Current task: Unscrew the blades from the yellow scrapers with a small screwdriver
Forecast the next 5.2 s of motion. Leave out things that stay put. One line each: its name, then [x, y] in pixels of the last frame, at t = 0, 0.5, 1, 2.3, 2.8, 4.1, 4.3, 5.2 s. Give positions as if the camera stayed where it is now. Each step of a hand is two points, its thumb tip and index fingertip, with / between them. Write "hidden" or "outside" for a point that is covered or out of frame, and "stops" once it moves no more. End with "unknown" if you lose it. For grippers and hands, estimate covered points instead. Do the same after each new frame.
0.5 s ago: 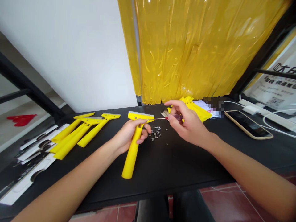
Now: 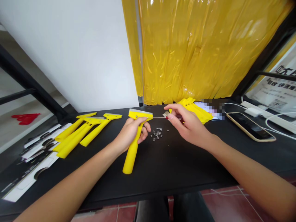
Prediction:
yellow scraper: [135, 138] [141, 124] [135, 129] [136, 144] [137, 147] [138, 130] stops
small red-handled screwdriver: [167, 117] [165, 122] [166, 118] [173, 121] [174, 124] [173, 114] [173, 114] [168, 116]
metal scraper blade: [141, 111] [149, 120] hidden [151, 121] [152, 123] [158, 128] [157, 129] [159, 132]
left hand: [147, 117]/[149, 130] [145, 127]/[144, 111] [140, 121]/[150, 107] [150, 130]/[152, 136] [150, 131]/[157, 132] [145, 130]/[154, 124] [145, 130]/[153, 122] [146, 130]/[151, 129]
right hand: [170, 116]/[164, 112] [162, 125]/[165, 126] [168, 113]/[169, 119] [169, 120]/[167, 118] [170, 120]/[166, 118] [172, 112]/[173, 112] [173, 110]/[173, 112] [167, 116]/[168, 116]

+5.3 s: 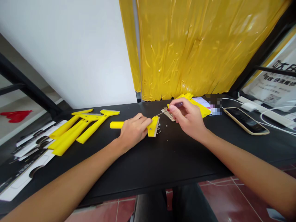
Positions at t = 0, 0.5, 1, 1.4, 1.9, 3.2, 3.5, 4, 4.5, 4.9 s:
yellow scraper: [134, 126] [140, 122] [140, 143] [139, 143] [134, 127] [142, 141] [144, 145] stops
small red-handled screwdriver: [168, 109] [196, 106] [176, 120] [169, 121] [163, 116] [169, 117] [170, 117] [172, 117] [169, 118] [170, 116]
metal scraper blade: [157, 126] [149, 113] [161, 125] [160, 124] [144, 101] [158, 119] [162, 123] [163, 123] [160, 123] [160, 122]
left hand: [144, 125]/[149, 124] [147, 118]/[147, 119] [157, 129]/[157, 130] [156, 127]/[155, 127] [147, 114]/[144, 112] [156, 124]/[156, 126] [159, 126]/[160, 130] [160, 127]/[160, 132] [158, 126]/[159, 130] [157, 126]/[158, 130]
right hand: [170, 107]/[170, 108] [208, 108]/[203, 105] [178, 121]/[177, 120] [168, 124]/[168, 123] [163, 117]/[158, 117] [168, 114]/[165, 106] [169, 115]/[168, 116] [173, 114]/[166, 107] [169, 115]/[164, 110] [171, 112]/[165, 105]

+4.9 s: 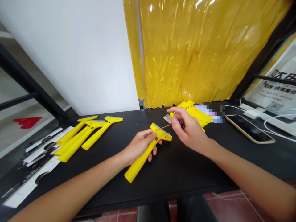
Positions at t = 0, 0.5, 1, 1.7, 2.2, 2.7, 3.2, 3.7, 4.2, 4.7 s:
yellow scraper: [148, 151] [149, 151] [148, 150] [149, 152] [148, 152] [147, 152] [147, 151] [144, 142] [145, 143] [144, 139]
small red-handled screwdriver: [172, 124] [172, 124] [170, 124] [172, 124] [171, 123] [169, 125] [169, 120] [176, 120] [178, 130] [178, 137]
metal scraper blade: [162, 129] [162, 129] [160, 128] [162, 129] [162, 129] [161, 131] [169, 140] [163, 137] [166, 147] [168, 148]
left hand: [160, 133]/[160, 138] [159, 133]/[159, 136] [158, 132]/[157, 132] [160, 133]/[158, 132] [160, 132]/[158, 132] [159, 133]/[156, 134] [162, 136]/[159, 134] [156, 128]/[157, 126] [155, 127]/[154, 126] [152, 125]/[150, 125]
right hand: [173, 120]/[168, 113] [171, 121]/[168, 111] [170, 122]/[167, 116] [173, 120]/[169, 113] [172, 120]/[167, 112] [169, 122]/[166, 118] [169, 119]/[169, 118] [170, 118]/[169, 119] [171, 139]/[168, 134] [174, 148]/[173, 146]

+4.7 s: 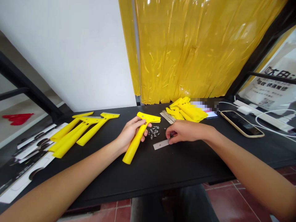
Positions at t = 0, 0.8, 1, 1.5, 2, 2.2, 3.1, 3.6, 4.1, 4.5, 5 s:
yellow scraper: [140, 135] [140, 139] [141, 141] [142, 129] [139, 133] [138, 133] [136, 131] [135, 131] [134, 131] [135, 120] [145, 112]
metal scraper blade: [163, 144] [164, 118] hidden hidden hidden hidden [167, 118] stops
small yellow clamp plate: hidden [151, 119] [153, 122] [155, 122] [156, 131] [156, 128] [176, 110] [171, 111] stops
left hand: [147, 121]/[146, 121] [152, 124]/[151, 122] [154, 126]/[154, 124] [150, 131]/[155, 123] [150, 136]/[154, 132] [150, 135]/[151, 134] [146, 131]/[150, 130] [145, 128]/[150, 126] [144, 129]/[150, 126] [142, 119]/[144, 105] [134, 109]/[127, 96]
right hand: [169, 143]/[169, 141] [159, 122]/[159, 118] [155, 129]/[157, 123] [159, 124]/[155, 116] [158, 143]/[149, 117] [158, 141]/[151, 116] [176, 118]/[176, 109] [171, 115]/[170, 110] [158, 131]/[155, 125] [155, 126]/[156, 121] [157, 124]/[156, 120]

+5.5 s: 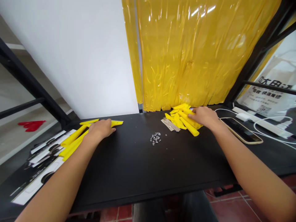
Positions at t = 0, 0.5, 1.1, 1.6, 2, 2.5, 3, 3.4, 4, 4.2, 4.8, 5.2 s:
small red-handled screwdriver: hidden hidden [170, 116] [162, 126] [163, 126] [160, 130] [161, 132] [166, 127] [168, 127] [168, 129] [168, 128] [166, 127]
yellow scraper: [103, 132] [114, 130] [132, 135] [131, 136] [130, 136] [130, 139] [132, 146] [139, 146] stops
left hand: [115, 128]/[111, 126] [123, 128]/[121, 115] [144, 125]/[138, 128] [144, 123]/[138, 130] [146, 124]/[138, 130] [145, 125]/[139, 134] [148, 131]/[142, 138] [152, 131]/[149, 140] stops
right hand: [189, 115]/[193, 114] [189, 113]/[194, 114] [172, 113]/[174, 115] [162, 126]/[155, 126] [162, 125]/[155, 125] [159, 128]/[161, 137] [159, 133]/[161, 134] [164, 126]/[162, 121] [164, 125]/[162, 123] [165, 129]/[161, 122] [163, 126]/[160, 123] [163, 126]/[162, 127]

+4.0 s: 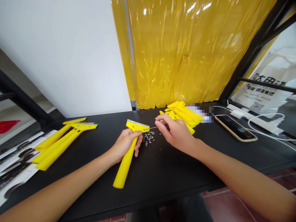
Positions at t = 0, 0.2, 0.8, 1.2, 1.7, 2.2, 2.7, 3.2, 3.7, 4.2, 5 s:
small red-handled screwdriver: [161, 126] [161, 129] [162, 128] [160, 127] [161, 126] [161, 127] [161, 127] [161, 128] [162, 127] [164, 116] [162, 121]
yellow scraper: [131, 149] [131, 151] [131, 151] [132, 150] [132, 151] [132, 150] [132, 152] [132, 151] [131, 152] [125, 145] [125, 140]
left hand: [144, 131]/[142, 143] [145, 133]/[142, 144] [145, 132]/[142, 143] [145, 132]/[142, 142] [145, 132]/[143, 142] [145, 132]/[143, 142] [145, 133]/[144, 144] [145, 132]/[144, 143] [146, 134]/[145, 146] [141, 128]/[137, 137] [139, 138]/[143, 140]
right hand: [158, 125]/[156, 123] [159, 129]/[154, 122] [156, 126]/[154, 122] [157, 126]/[155, 127] [158, 125]/[154, 119] [159, 127]/[154, 119] [158, 126]/[154, 119] [157, 129]/[152, 122] [158, 126]/[154, 122] [164, 117]/[163, 114] [160, 118]/[160, 120]

